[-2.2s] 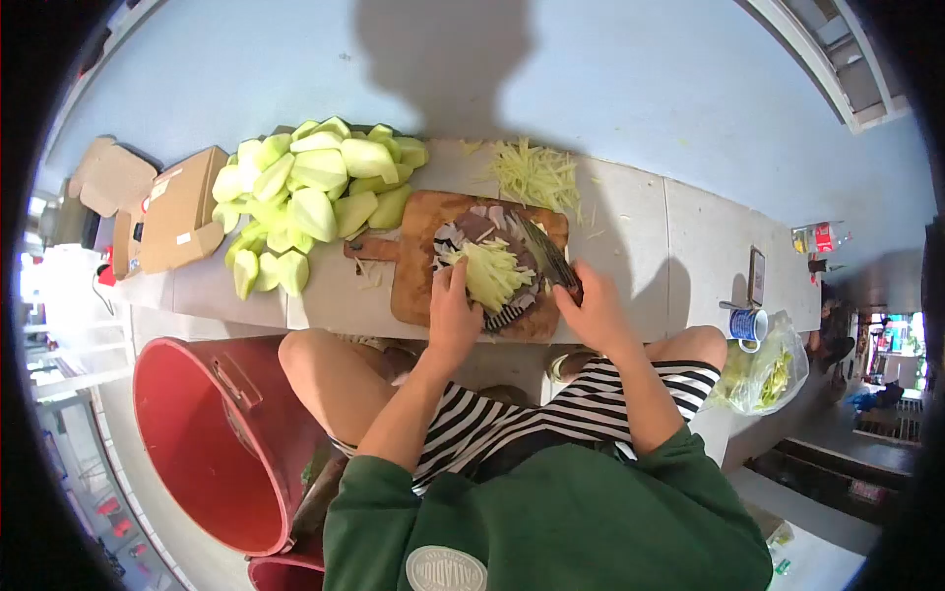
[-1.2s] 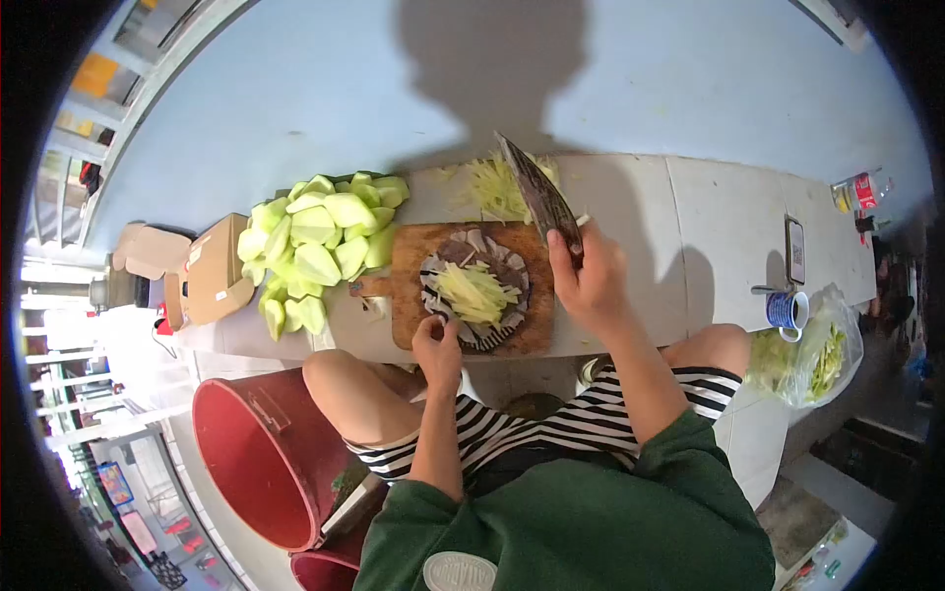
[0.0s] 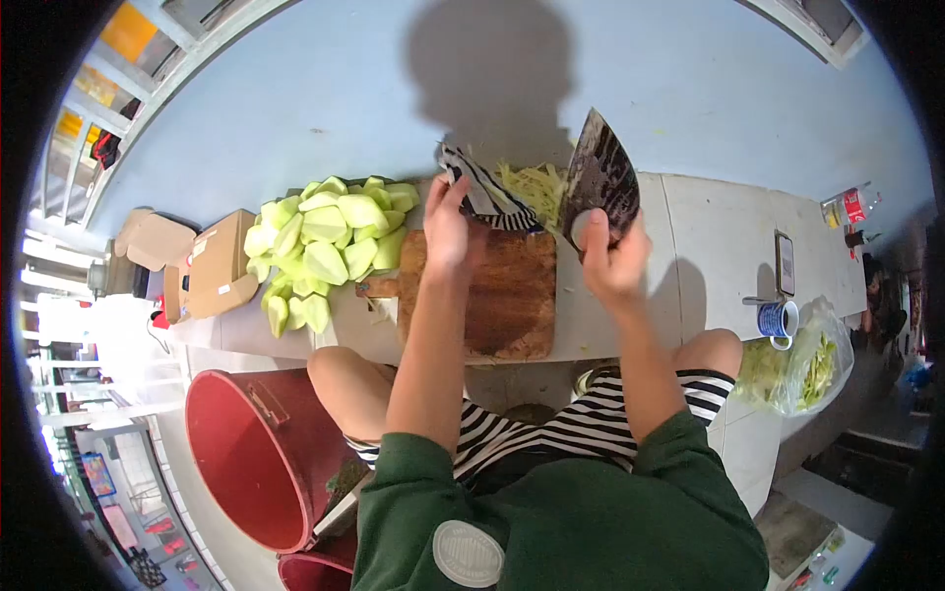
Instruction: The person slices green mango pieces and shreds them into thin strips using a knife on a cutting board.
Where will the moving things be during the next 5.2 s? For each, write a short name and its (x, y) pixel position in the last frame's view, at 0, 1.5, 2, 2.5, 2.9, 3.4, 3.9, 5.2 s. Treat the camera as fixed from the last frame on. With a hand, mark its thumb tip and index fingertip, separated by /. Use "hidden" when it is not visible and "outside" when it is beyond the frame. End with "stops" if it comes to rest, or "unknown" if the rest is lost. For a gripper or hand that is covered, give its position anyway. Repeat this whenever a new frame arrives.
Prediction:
kitchen knife with dark handle: (601, 185) (596, 240) (599, 233) (593, 241) (574, 241) (569, 246) (568, 243) (586, 227)
striped brown cloth: (487, 197) (491, 286) stops
left hand: (463, 177)/(469, 168) (508, 254)/(548, 210) (493, 204)/(495, 186) (481, 242)/(487, 232) (607, 447)/(608, 398) (646, 572)/(697, 509) (488, 324)/(483, 311) (506, 282)/(510, 272)
right hand: (593, 211)/(598, 218) (588, 266)/(580, 241) (604, 258)/(596, 238) (602, 265)/(597, 244) (594, 271)/(592, 248) (588, 272)/(585, 252) (581, 274)/(582, 253) (600, 264)/(603, 244)

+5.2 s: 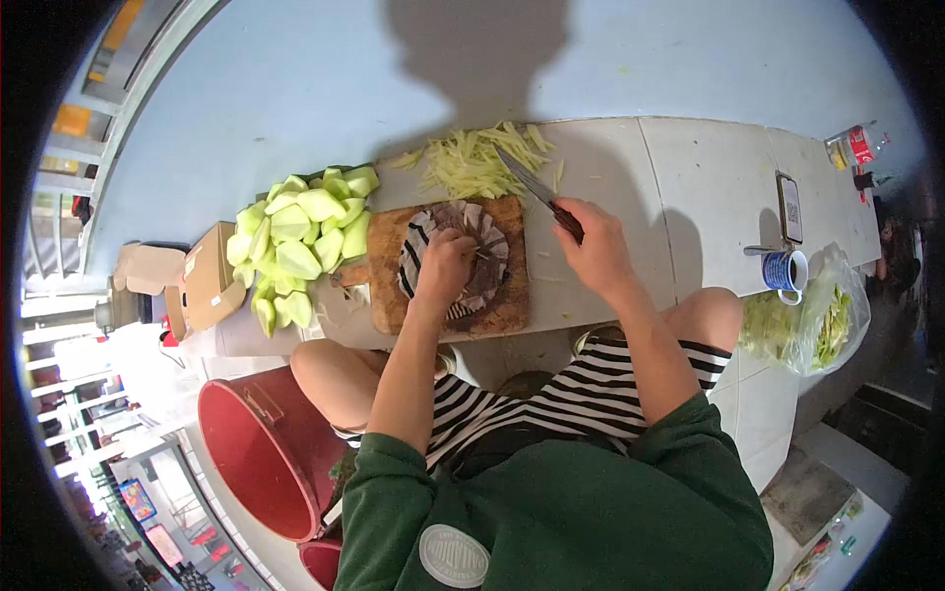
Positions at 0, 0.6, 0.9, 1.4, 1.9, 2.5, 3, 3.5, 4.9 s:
kitchen knife with dark handle: (537, 188) (544, 186) (546, 184) (544, 183) (546, 182) (545, 181) (549, 176) (546, 177) (459, 285)
peeled green mango piece: (320, 204) (320, 204) (320, 204) (320, 204) (320, 204) (320, 204) (320, 204) (311, 206) (445, 276)
left hand: (468, 255)/(472, 244) (462, 246)/(465, 234) (471, 254)/(476, 241) (469, 251)/(470, 243) (468, 219)/(462, 212) (463, 154)/(460, 148) (459, 146)/(455, 136) (353, 201)/(347, 165) (439, 282)/(429, 267)
right hand: (559, 227)/(560, 204) (565, 226)/(565, 201) (568, 225)/(569, 200) (567, 226)/(567, 200) (568, 224)/(568, 199) (567, 222)/(567, 196) (571, 218)/(571, 191) (572, 221)/(572, 196) (480, 318)/(483, 292)

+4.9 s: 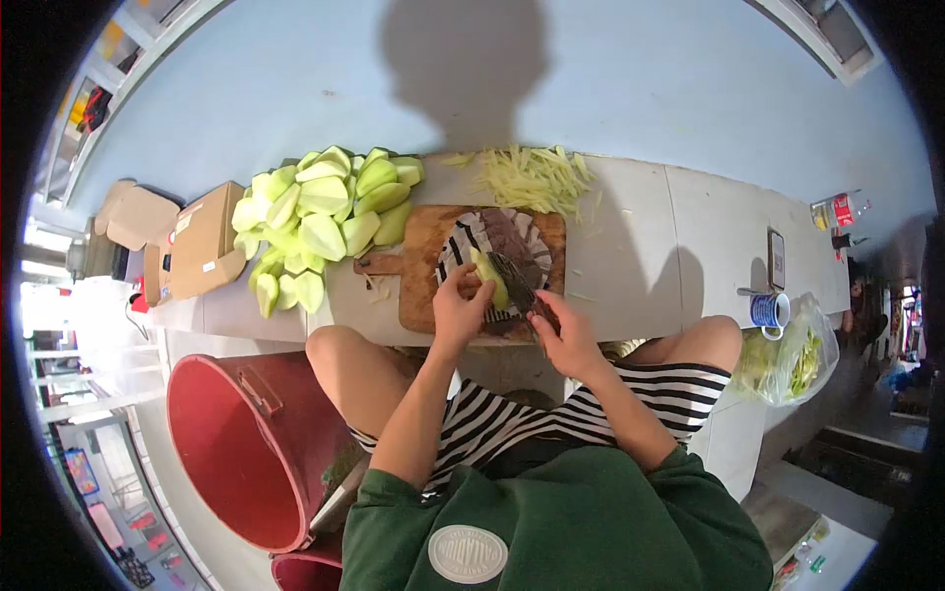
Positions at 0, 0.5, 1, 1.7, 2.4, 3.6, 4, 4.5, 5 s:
left hand: (489, 281)/(475, 266) (493, 299)/(476, 276) (492, 300)/(485, 278) (495, 305)/(480, 285) (503, 303)/(488, 278) stops
right hand: (535, 319)/(537, 295) (533, 338)/(534, 299) (531, 341)/(535, 308) (526, 334)/(534, 313) (518, 322)/(528, 303) (532, 308)/(530, 277) (525, 327)/(531, 304) (523, 333)/(529, 314) (517, 321)/(524, 303)

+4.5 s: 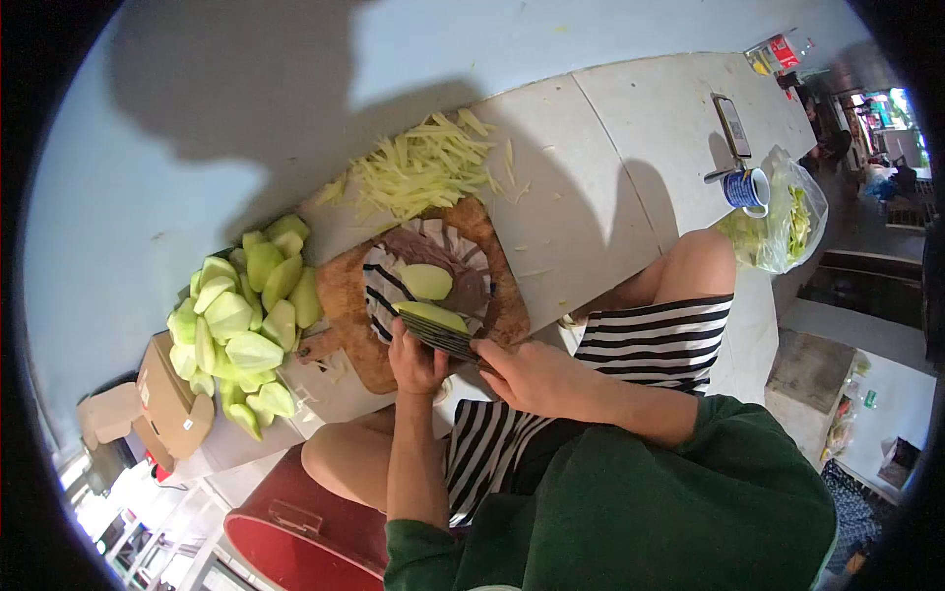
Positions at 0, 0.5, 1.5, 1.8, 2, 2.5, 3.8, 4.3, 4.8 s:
right hand: (488, 378)/(485, 349) (477, 353)/(476, 328) (478, 370)/(474, 340) (486, 381)/(484, 351) (486, 380)/(487, 353) (469, 351)/(474, 329) (485, 383)/(493, 359) (483, 375)/(487, 349) (468, 353)/(474, 331)

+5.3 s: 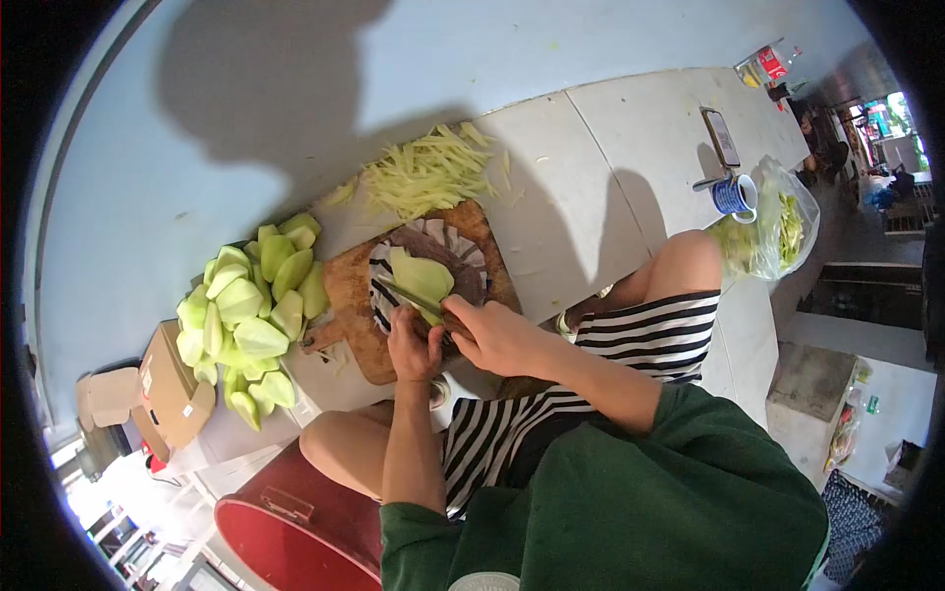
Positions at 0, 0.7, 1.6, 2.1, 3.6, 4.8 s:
kitchen knife with dark handle: (419, 303) (442, 329) (430, 310) (429, 308) (510, 280) (493, 287)
peeled green mango piece: (422, 307) (431, 314) (422, 307) (425, 305) (435, 282) (441, 299)
left hand: (443, 324)/(415, 304) (441, 324)/(414, 301) (446, 321)/(415, 303) (435, 317)/(412, 305) (455, 286)/(430, 251) (460, 322)/(460, 296)
right hand: (457, 338)/(452, 306) (477, 367)/(479, 342) (454, 338)/(459, 320) (454, 337)/(454, 313) (531, 314)/(539, 311) (529, 335)/(525, 310)

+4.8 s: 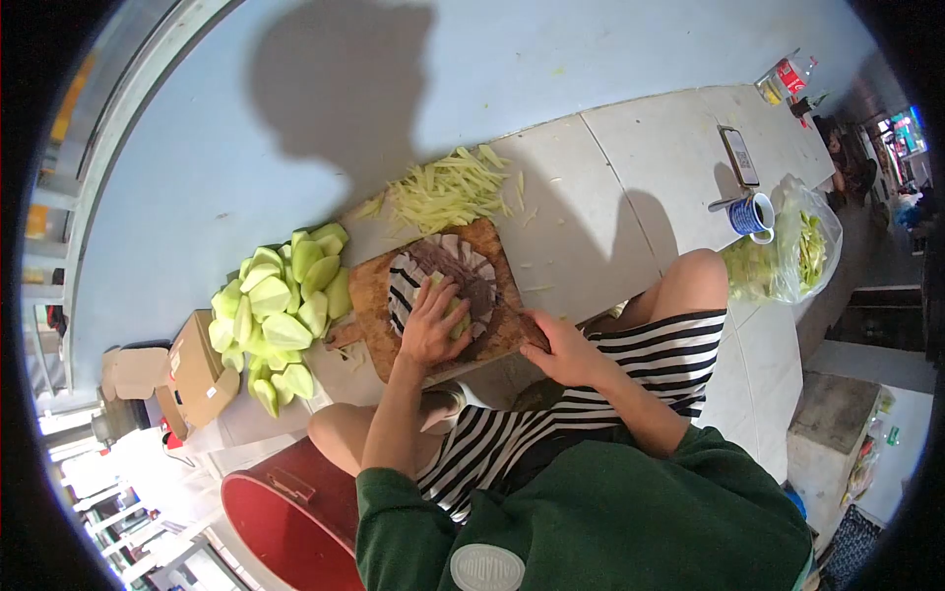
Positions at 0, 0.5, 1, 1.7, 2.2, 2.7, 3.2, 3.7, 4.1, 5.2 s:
kitchen knife with dark handle: (495, 297) (457, 289) (448, 295) (450, 297) (439, 304) stops
peeled green mango piece: (450, 307) (441, 305) (436, 309) (432, 294) (438, 297) (438, 297) (437, 297) (439, 298) (435, 299) (431, 302)
left hand: (467, 330)/(468, 305) (451, 333)/(445, 313) (455, 340)/(450, 312) (455, 339)/(455, 313) (454, 338)/(451, 310) (454, 335)/(448, 314) (453, 335)/(447, 318) (455, 340)/(449, 322) stops
right hand: (526, 344)/(524, 321) (481, 327)/(488, 305) (471, 331)/(478, 312) (487, 335)/(483, 314) (475, 341)/(479, 323) (470, 333)/(474, 316) (477, 327)/(476, 314) (473, 333)/(471, 318) (472, 332)/(470, 313) (466, 328)/(468, 315)

